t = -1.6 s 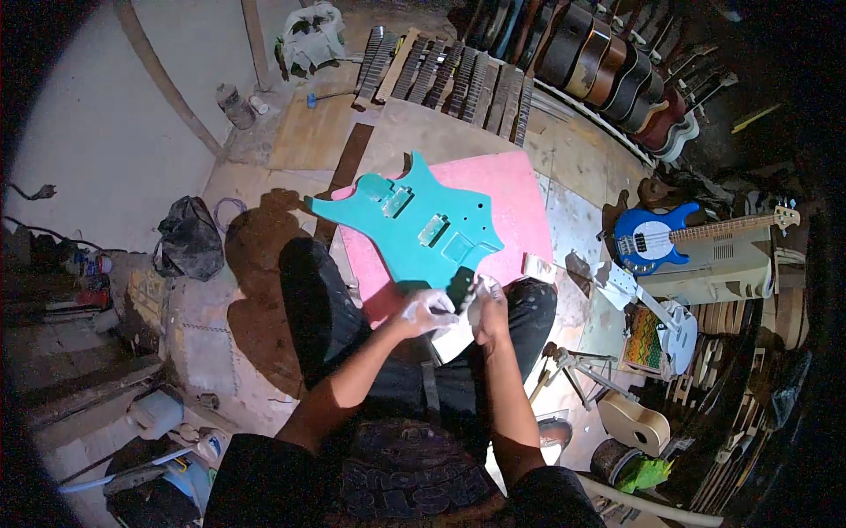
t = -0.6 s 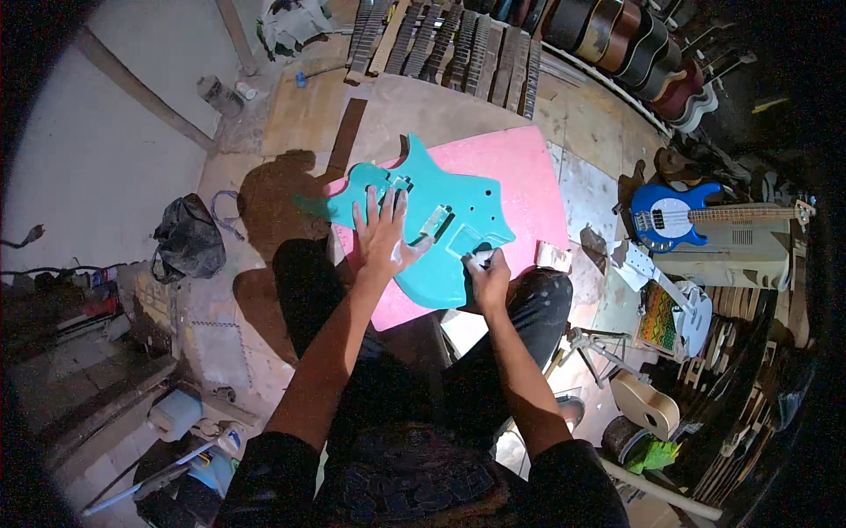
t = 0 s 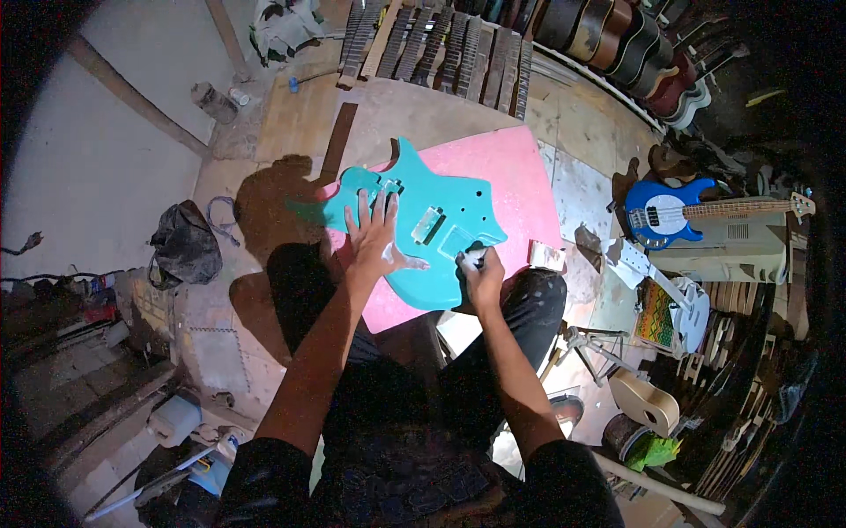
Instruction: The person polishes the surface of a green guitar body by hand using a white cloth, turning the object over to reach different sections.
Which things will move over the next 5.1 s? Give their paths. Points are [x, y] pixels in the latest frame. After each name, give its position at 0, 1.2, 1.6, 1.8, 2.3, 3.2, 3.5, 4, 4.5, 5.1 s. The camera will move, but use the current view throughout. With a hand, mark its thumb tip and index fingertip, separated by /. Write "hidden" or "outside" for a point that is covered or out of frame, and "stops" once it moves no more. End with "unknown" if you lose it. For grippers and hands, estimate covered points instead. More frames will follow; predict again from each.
teal guitar body: [418, 227] [418, 224] [415, 225] hidden hidden [416, 223] [420, 223] [399, 235] [378, 238] [427, 217]
small worn whitish sandpaper piece: [475, 256] [484, 242] [468, 259] [474, 248] [477, 237] [576, 245] hidden hidden hidden hidden
long red-brown sandpaper strip with white backing: [546, 255] [546, 255] [546, 255] [546, 255] [546, 255] [546, 255] [546, 255] [564, 252] [559, 250] [688, 347]
right hand: [462, 252]/[474, 256] [470, 242]/[482, 248] [458, 249]/[473, 255] [462, 245]/[476, 251] [470, 245]/[478, 242] [565, 247]/[570, 249] [545, 301]/[547, 305] [539, 275]/[545, 274] [537, 284]/[540, 280] [575, 348]/[583, 342]

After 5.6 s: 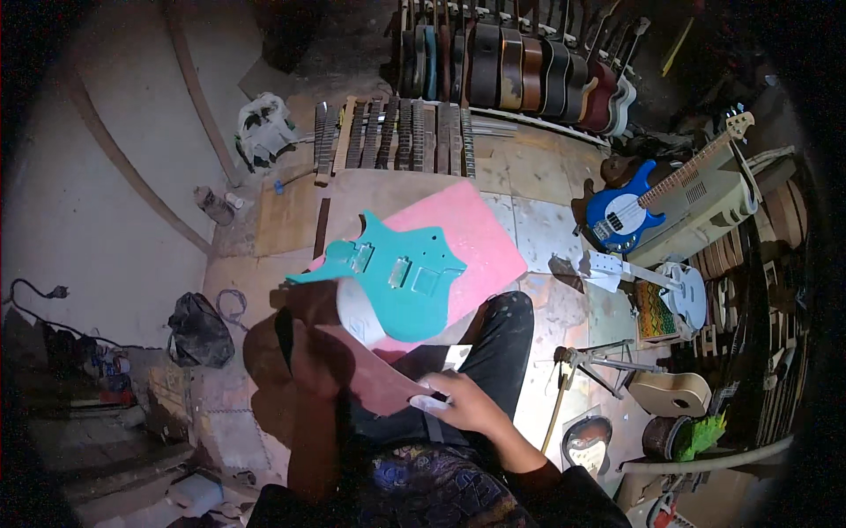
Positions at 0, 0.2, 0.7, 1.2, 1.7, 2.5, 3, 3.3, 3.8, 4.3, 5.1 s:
long red-brown sandpaper strip with white backing: [364, 350] [365, 349] [391, 301] [401, 297] [386, 292] [487, 284] [706, 300] [710, 302] [547, 253] [441, 362] [409, 318]
left hand: [302, 324]/[327, 311] [299, 316]/[309, 302] [374, 348]/[394, 343] [422, 368]/[423, 371] [383, 348]/[380, 344] [172, 324]/[171, 317] [163, 336]/[168, 347] [196, 324]/[193, 329] [356, 297]/[317, 256] [451, 340]/[451, 331] [460, 362]/[457, 353]
right hand: [417, 403]/[419, 387] [420, 387]/[419, 372] [455, 336]/[450, 316] [470, 324]/[466, 311] [464, 322]/[457, 329] [655, 271]/[650, 262] [781, 292]/[781, 282] [749, 282]/[751, 266] [618, 287]/[609, 268] [498, 376]/[504, 360] [482, 357]/[484, 348]

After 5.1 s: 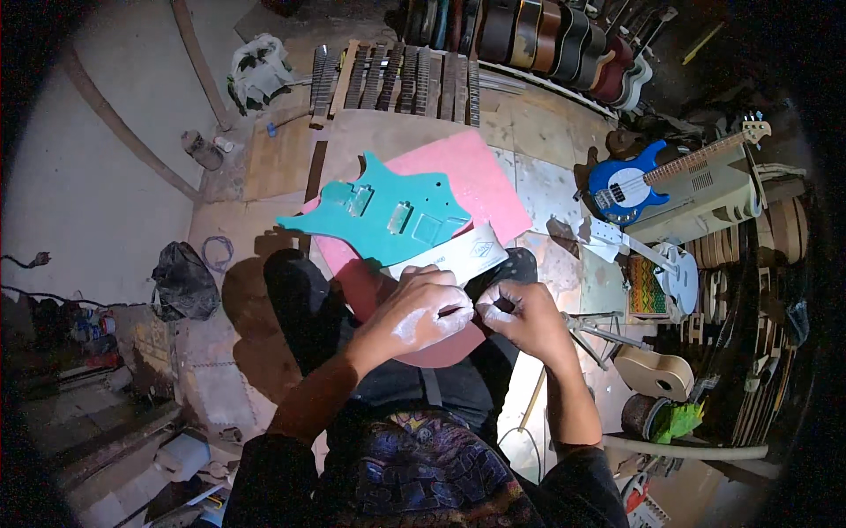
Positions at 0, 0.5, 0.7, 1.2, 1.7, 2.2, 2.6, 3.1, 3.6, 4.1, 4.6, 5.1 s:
long red-brown sandpaper strip with white backing: [430, 271] [411, 276] [399, 275] [415, 259] [409, 262] [412, 267] [401, 267] [408, 271] [201, 239] [233, 217] hidden hidden
small red-brown sandpaper piece: hidden hidden hidden hidden hidden [506, 292] [465, 281] [468, 243] [577, 245] [512, 286] [447, 279] [425, 270]
left hand: [464, 319]/[461, 308] [456, 334]/[457, 328] [454, 330]/[457, 326] [449, 308]/[453, 294] [446, 308]/[454, 296] [482, 335]/[484, 324] [451, 317]/[460, 299] [476, 323]/[469, 323] [138, 260]/[146, 262] [230, 238]/[226, 243] [435, 297]/[432, 274] [419, 274]/[410, 254]
right hand: [487, 314]/[489, 305] [470, 322]/[472, 318] [469, 317]/[466, 320] [463, 294]/[467, 298] [456, 285]/[460, 293] [514, 250]/[502, 265] [463, 280]/[458, 263] [466, 245]/[467, 238] [589, 232]/[580, 239] [532, 245]/[518, 249] [485, 240]/[465, 247] [435, 283]/[424, 265]

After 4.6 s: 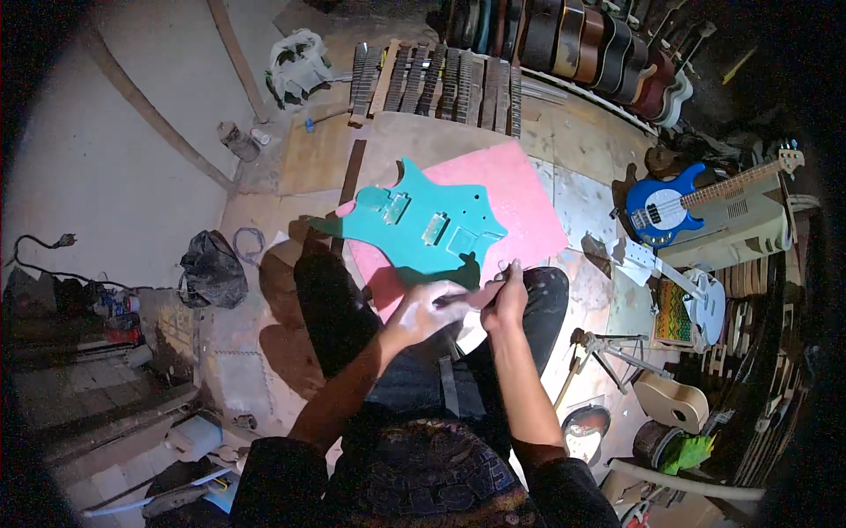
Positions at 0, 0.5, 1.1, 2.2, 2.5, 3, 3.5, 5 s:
small red-brown sandpaper piece: [478, 296] [458, 285] [470, 248] [458, 259] [444, 267] [450, 270] [450, 273] [461, 255]
left hand: [465, 314]/[464, 290] [451, 289]/[444, 267] [443, 257]/[419, 208] [421, 245]/[416, 201] [419, 231]/[413, 195] [429, 226]/[415, 192] stops
right hand: [520, 259]/[499, 264] [466, 300]/[457, 279] [480, 269]/[464, 247] [468, 284]/[454, 259] [457, 298]/[442, 265] [462, 292]/[453, 265] [464, 290]/[455, 261] [470, 278]/[461, 249]

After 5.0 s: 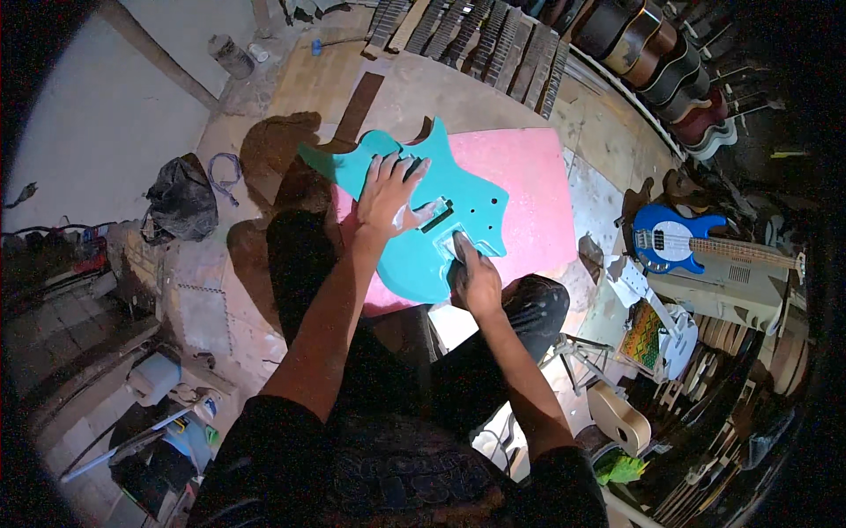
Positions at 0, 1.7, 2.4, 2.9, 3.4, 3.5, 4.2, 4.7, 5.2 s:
small red-brown sandpaper piece: [460, 243] [454, 256] [465, 249] [465, 250] [467, 250] [454, 261] [462, 248] [455, 244] [457, 256]
right hand: [463, 271]/[461, 238] [461, 283]/[455, 251] [466, 280]/[465, 244] [466, 281]/[466, 244] [466, 281]/[466, 245] [461, 282]/[458, 250] [463, 280]/[461, 244] [460, 272]/[449, 246] [450, 271]/[447, 251]

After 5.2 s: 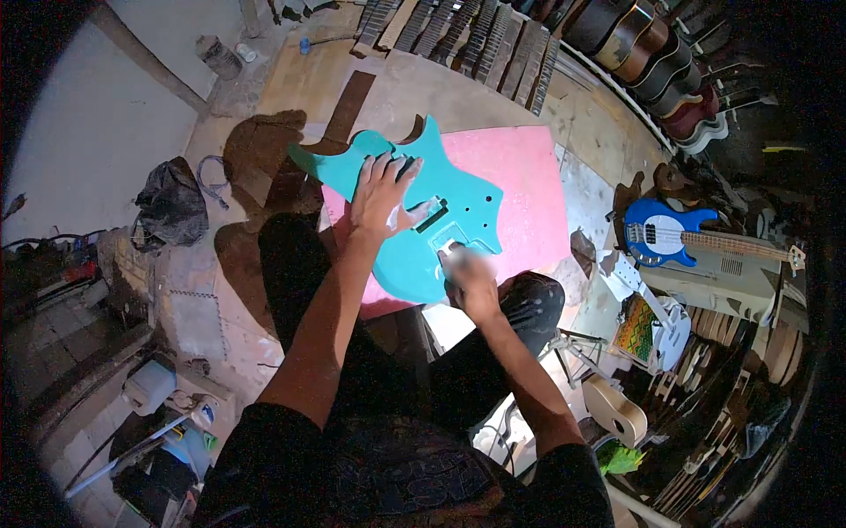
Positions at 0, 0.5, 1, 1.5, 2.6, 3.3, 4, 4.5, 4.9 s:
small red-brown sandpaper piece: [453, 255] [445, 252] [448, 239] [450, 238] [458, 258] [486, 261] [454, 265] [434, 299] [477, 239]
left hand: [428, 203]/[420, 158] [427, 203]/[420, 157] [426, 202]/[419, 156] [429, 201]/[420, 157] [428, 221]/[427, 185] [456, 276]/[456, 223] [437, 274]/[443, 249] [419, 297]/[424, 282] [414, 236]/[398, 172]
right hand: [446, 269]/[442, 250] [449, 266]/[442, 245] [451, 264]/[442, 240] [454, 269]/[445, 238] [467, 277]/[461, 252] [483, 277]/[488, 256] [458, 284]/[455, 266] [428, 305]/[421, 294] [473, 239]/[478, 236]

